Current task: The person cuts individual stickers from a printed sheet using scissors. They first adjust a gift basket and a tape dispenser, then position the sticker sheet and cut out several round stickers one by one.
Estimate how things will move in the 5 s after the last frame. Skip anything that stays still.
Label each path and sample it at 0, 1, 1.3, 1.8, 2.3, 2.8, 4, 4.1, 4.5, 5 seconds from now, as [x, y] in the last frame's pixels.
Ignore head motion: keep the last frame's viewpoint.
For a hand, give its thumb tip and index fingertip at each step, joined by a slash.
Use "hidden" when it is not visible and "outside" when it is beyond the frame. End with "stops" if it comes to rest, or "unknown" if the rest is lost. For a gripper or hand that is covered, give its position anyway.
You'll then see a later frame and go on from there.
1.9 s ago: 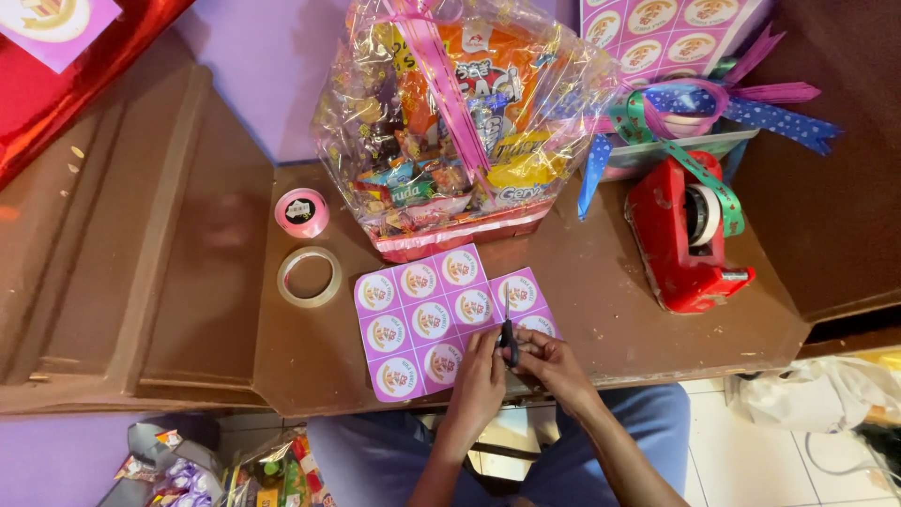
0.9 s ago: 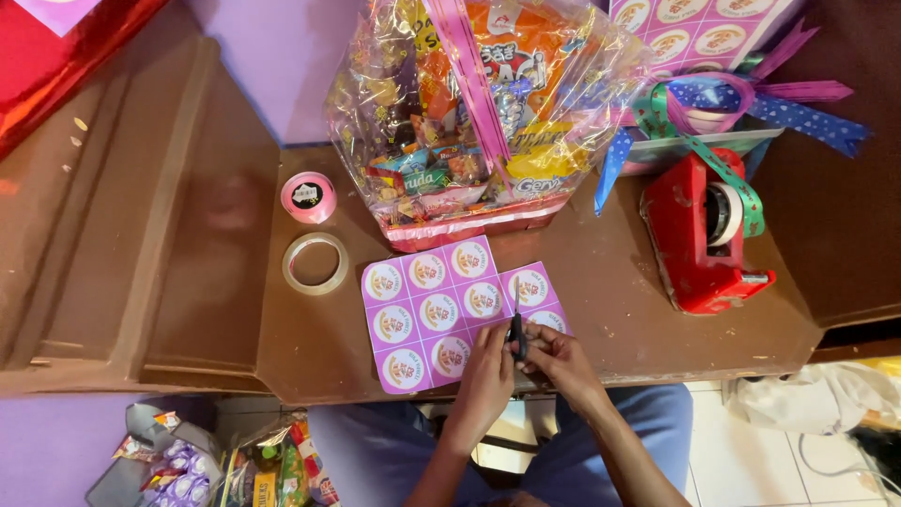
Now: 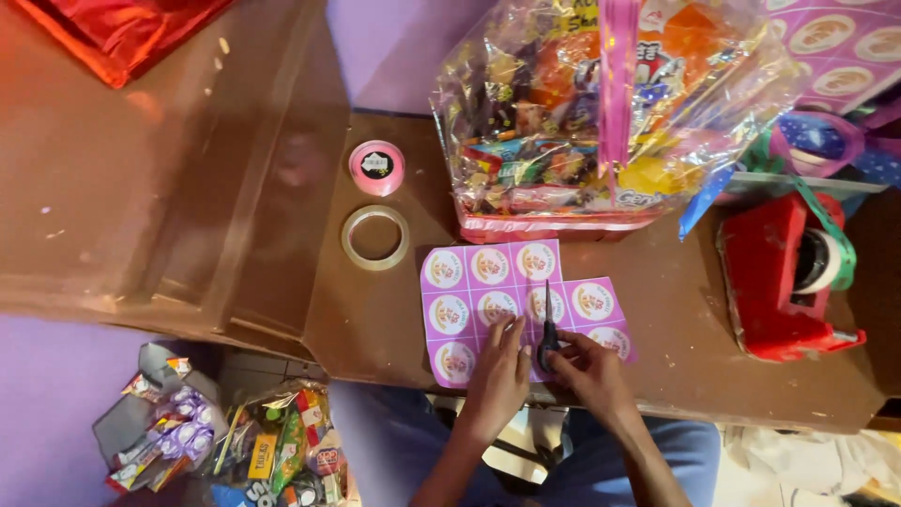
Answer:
black-handled scissors: [549, 328] [416, 278] [378, 241] [438, 249] [457, 269] [465, 276] [458, 282] [459, 284] [466, 290] [473, 293]
pink sticker sheet: [518, 311] [518, 311] [518, 311] [528, 310] [467, 309] stops
clear tape roll: [374, 237] [374, 237] [374, 237] [374, 237] [374, 237] [381, 234] [384, 183] stops
left hand: [525, 348]/[524, 317] [391, 286]/[377, 255] [368, 269]/[363, 242] [427, 276]/[413, 244] [362, 266]/[362, 247] [354, 232]/[352, 213] [389, 218]/[369, 193] [396, 236]/[375, 210] [445, 312]/[415, 263] [454, 311]/[420, 265]
right hand: [549, 355]/[551, 336] [419, 307]/[425, 282] [391, 269]/[395, 245] [439, 285]/[448, 255] [463, 303]/[468, 276] [472, 311]/[478, 284] [465, 316]/[470, 290] [468, 319]/[473, 294] [473, 323]/[477, 295] [480, 328]/[485, 302]

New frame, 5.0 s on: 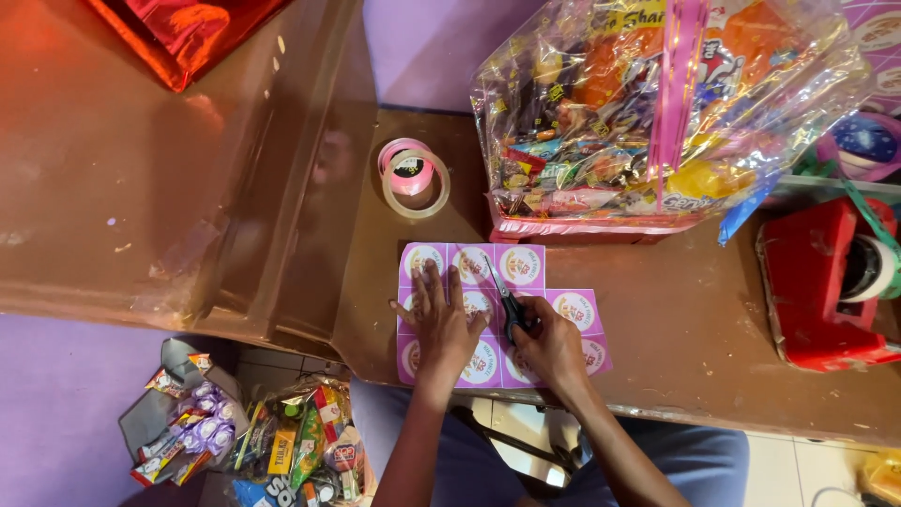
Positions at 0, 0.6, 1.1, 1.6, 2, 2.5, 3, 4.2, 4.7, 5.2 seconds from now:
black-handled scissors: [505, 297] [529, 305] [540, 303] [545, 297] [550, 290] [549, 291] [591, 308] [613, 298] [599, 340] [619, 372]
left hand: [486, 315]/[451, 268] [494, 317]/[459, 273] [498, 313]/[461, 274] [502, 311]/[467, 272] [519, 302]/[510, 264] [525, 290]/[517, 253] [534, 290]/[531, 251] [602, 380]/[570, 318] [589, 371]/[568, 312] [587, 372]/[568, 314]
right hand: [513, 333]/[517, 307] [536, 339]/[542, 313] [545, 337]/[553, 311] [551, 332]/[559, 304] [550, 324]/[561, 299] [552, 325]/[560, 299] [590, 340]/[599, 315] [617, 332]/[625, 297] [608, 378]/[607, 337] [612, 395]/[604, 378]

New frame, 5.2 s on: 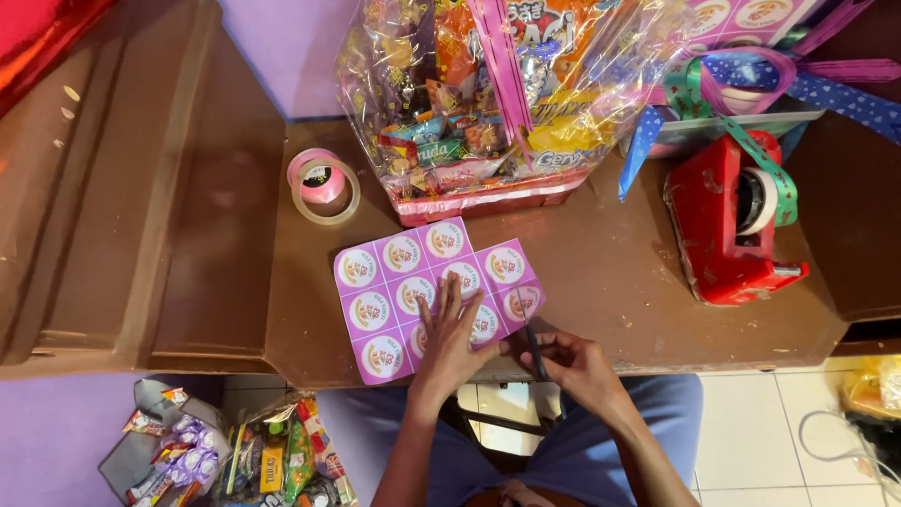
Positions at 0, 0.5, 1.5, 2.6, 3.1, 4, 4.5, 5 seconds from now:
black-handled scissors: [531, 338] [552, 319] [565, 313] [510, 309] [494, 334] [487, 347] stops
pink sticker sheet: [436, 293] [441, 294] [476, 307] [526, 283] [518, 276] stops
left hand: [507, 343]/[484, 290] [496, 337]/[510, 320] [510, 378]/[520, 369] [436, 296]/[428, 287] [422, 277]/[430, 295] [413, 267]/[422, 289] stops
right hand: [524, 361]/[519, 346] [547, 348]/[545, 325] [555, 347]/[557, 316] [498, 336]/[505, 313] [495, 363]/[492, 348] [495, 371]/[478, 352] [489, 369]/[472, 362] [485, 372]/[473, 355]

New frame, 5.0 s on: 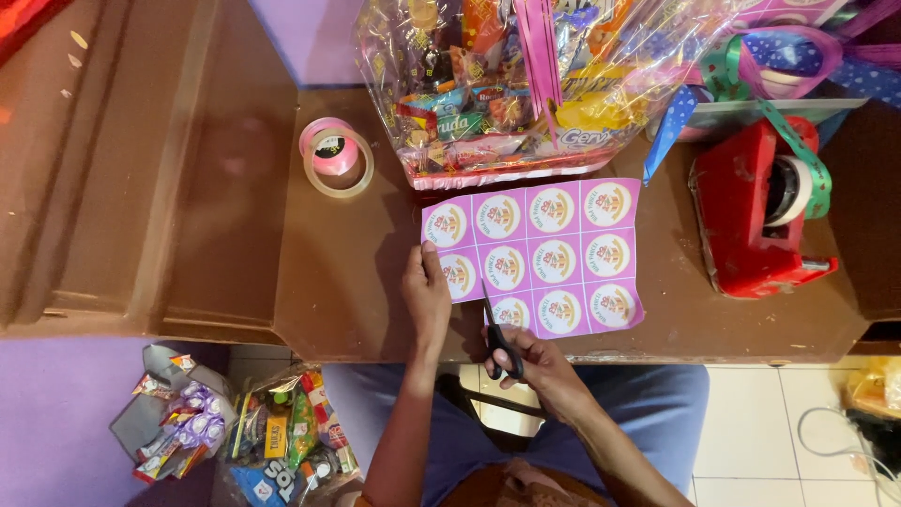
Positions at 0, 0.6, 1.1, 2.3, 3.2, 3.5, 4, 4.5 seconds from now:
left hand: [428, 248]/[436, 265] [427, 250]/[435, 270] [428, 250]/[437, 271] [429, 253]/[436, 271] [431, 253]/[438, 273] [430, 254]/[437, 272] [441, 256]/[447, 274] [444, 259]/[451, 272]

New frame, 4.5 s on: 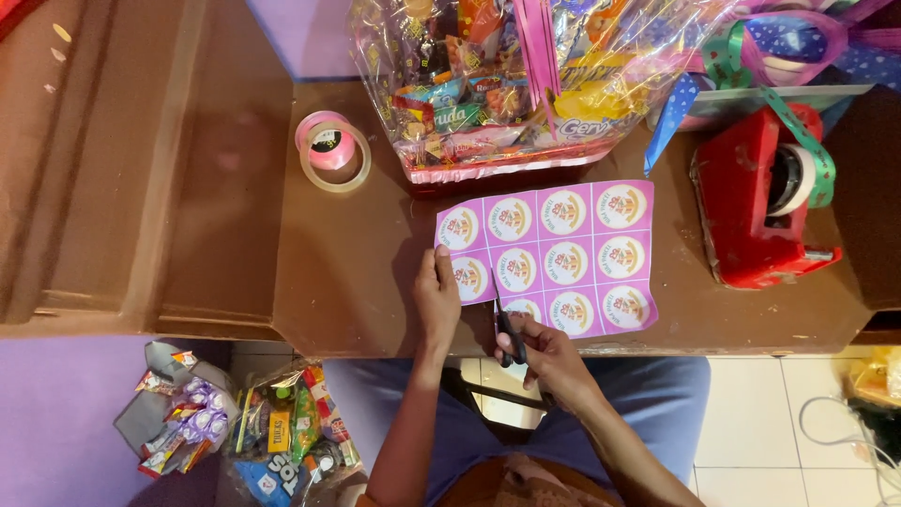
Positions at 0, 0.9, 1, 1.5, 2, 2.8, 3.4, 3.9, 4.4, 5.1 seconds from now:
black-handled scissors: [501, 313] [498, 314] [498, 313] [499, 310] [498, 312] [498, 312] [495, 303] [495, 303] [496, 297] [494, 289]
right hand: [494, 339]/[495, 329] [489, 339]/[491, 338] [492, 339]/[494, 335] [494, 331]/[493, 341] [490, 333]/[487, 333] [490, 334]/[490, 334] [486, 324]/[486, 324] [483, 323]/[486, 325] [483, 315]/[485, 322] [483, 307]/[487, 312]

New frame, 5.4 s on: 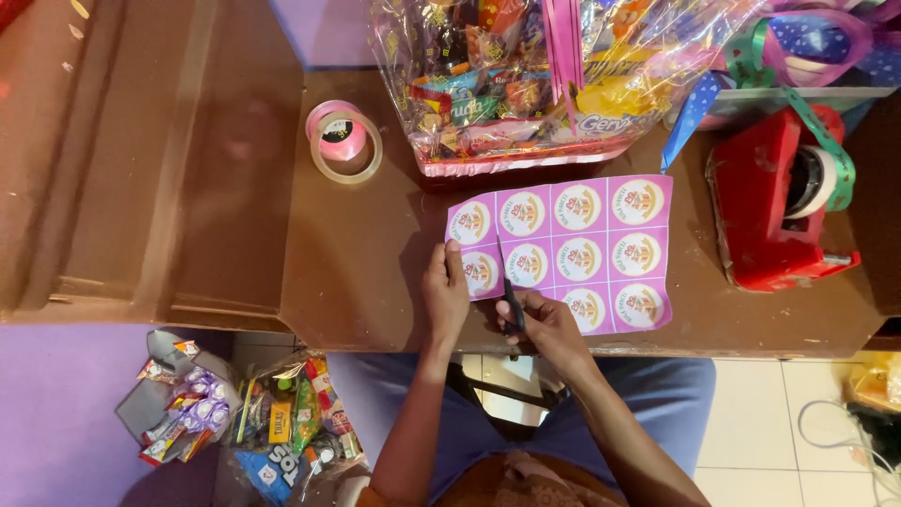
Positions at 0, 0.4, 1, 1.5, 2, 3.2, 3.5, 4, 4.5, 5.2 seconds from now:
pink sticker sheet: [552, 261] [556, 264] [566, 279] [569, 281] [568, 279] stops
right hand: [496, 305]/[498, 308] [500, 314]/[502, 313] [514, 323]/[512, 321] [509, 323]/[508, 318] [510, 323]/[510, 316] [504, 315]/[504, 316] [501, 316]/[503, 317] [501, 306]/[504, 313] [500, 307]/[503, 309] [502, 299]/[504, 297]

